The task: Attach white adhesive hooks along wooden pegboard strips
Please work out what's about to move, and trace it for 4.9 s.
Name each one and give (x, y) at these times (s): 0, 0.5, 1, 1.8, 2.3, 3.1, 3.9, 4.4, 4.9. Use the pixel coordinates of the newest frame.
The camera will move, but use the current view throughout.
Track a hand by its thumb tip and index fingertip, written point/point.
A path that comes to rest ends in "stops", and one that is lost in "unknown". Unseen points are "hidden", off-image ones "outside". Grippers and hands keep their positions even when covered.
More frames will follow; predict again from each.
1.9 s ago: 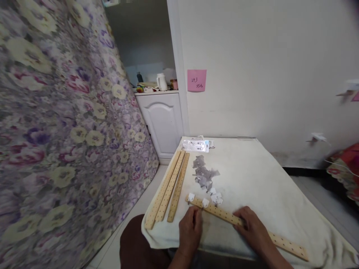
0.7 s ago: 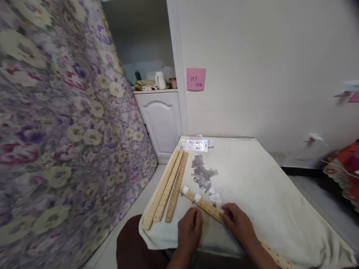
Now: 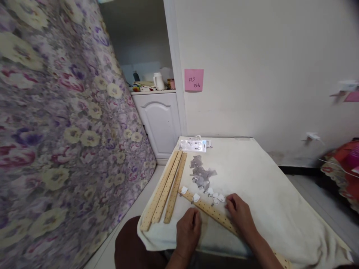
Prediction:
white adhesive hook: (220, 198) (220, 201) (229, 197) (224, 206) (223, 219) (209, 206) stops
left hand: (198, 214)/(199, 219) (209, 214)/(213, 207) (215, 203)/(218, 206) (222, 204)/(222, 205) (222, 216)/(220, 208) (203, 218)/(205, 217) (205, 216)/(208, 215) stops
right hand: (228, 200)/(227, 203) (229, 199)/(227, 202) (237, 194)/(235, 197) (231, 201)/(228, 202) (221, 211)/(222, 212) (213, 204)/(213, 206) stops

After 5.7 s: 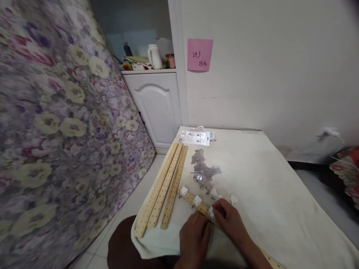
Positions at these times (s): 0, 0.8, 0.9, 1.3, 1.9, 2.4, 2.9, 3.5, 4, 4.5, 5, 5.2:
white adhesive hook: (233, 200) (233, 200) (233, 200) (233, 200) (233, 199) (236, 206) (233, 224) (230, 224) stops
left hand: (207, 225)/(211, 224) (207, 224)/(210, 223) (206, 224)/(209, 224) (206, 225)/(208, 223) (206, 223)/(204, 215) (205, 228)/(204, 223) (224, 247)/(231, 243) (223, 244)/(228, 237) (228, 240)/(231, 237) (227, 238)/(230, 235) stops
right hand: (215, 210)/(215, 211) (212, 211)/(214, 209) (212, 211)/(214, 209) (220, 205)/(219, 206) (236, 203)/(234, 197) (240, 208)/(240, 208) (237, 223)/(237, 225) (235, 222)/(237, 225) stops

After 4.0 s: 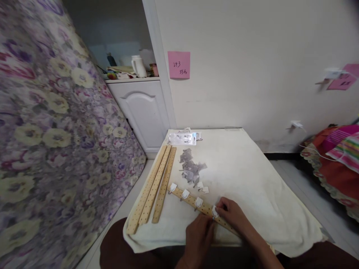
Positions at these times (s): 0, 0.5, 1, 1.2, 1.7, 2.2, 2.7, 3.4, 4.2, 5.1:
white adhesive hook: (205, 190) (205, 190) (205, 190) (205, 190) (205, 190) (205, 190) (205, 190) (206, 190) (222, 193) (235, 221)
left hand: (212, 224)/(215, 221) (211, 223)/(214, 220) (211, 223)/(214, 220) (211, 223)/(214, 219) (210, 222)/(214, 220) (211, 223)/(214, 221) (210, 223)/(213, 221) (208, 226)/(210, 221) (208, 223)/(209, 220) (227, 242)/(234, 238)
right hand: (218, 209)/(220, 211) (218, 209)/(220, 212) (217, 209)/(220, 212) (217, 209)/(220, 212) (216, 209)/(219, 212) (215, 210)/(219, 212) (216, 211)/(217, 208) (212, 193)/(210, 190) (224, 192)/(225, 194) (235, 217)/(234, 217)

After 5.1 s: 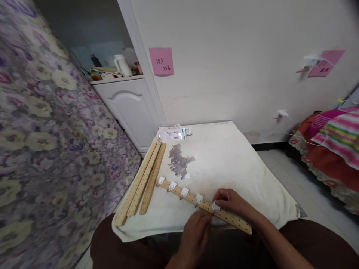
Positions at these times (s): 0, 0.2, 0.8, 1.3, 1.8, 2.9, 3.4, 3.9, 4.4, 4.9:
left hand: (207, 227)/(214, 222) (209, 225)/(213, 219) (211, 221)/(215, 220) stops

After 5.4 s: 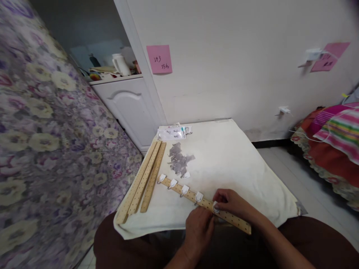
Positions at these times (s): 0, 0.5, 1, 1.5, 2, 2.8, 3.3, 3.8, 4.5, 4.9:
white adhesive hook: (187, 175) (187, 175) (187, 175) (187, 175) (187, 175) (186, 167) hidden hidden (229, 189) (235, 208)
left hand: (211, 219)/(215, 218) (211, 219)/(215, 219) (210, 219)/(213, 219) (210, 220)/(213, 218) (206, 220)/(209, 220) (191, 177)/(187, 173) (193, 171)/(194, 172) (218, 183)/(222, 184) (216, 206)/(222, 203) (236, 238)/(241, 236)
right hand: (217, 207)/(215, 204) (216, 209)/(215, 204) (216, 208)/(214, 204) (218, 202)/(216, 202) (220, 195)/(219, 195) (222, 191)/(221, 191) (224, 188)/(222, 187) (225, 179)/(224, 183) (230, 188)/(228, 188) (237, 208)/(233, 205)

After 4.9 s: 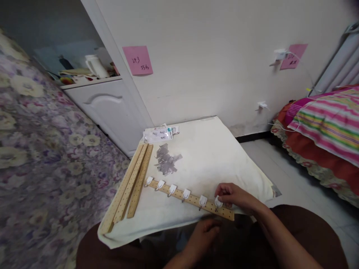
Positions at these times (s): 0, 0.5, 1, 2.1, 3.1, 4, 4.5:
left hand: (221, 230)/(226, 227) (224, 222)/(229, 222) (225, 219)/(228, 218) (216, 206)/(227, 215) (220, 207)/(228, 213) (220, 209)/(227, 216) (213, 218)/(220, 223)
right hand: (220, 201)/(217, 199) (223, 204)/(220, 203) (223, 201)/(220, 200) (225, 203)/(221, 202) (225, 204)/(221, 203) (230, 193)/(234, 199) (230, 210)/(231, 214)

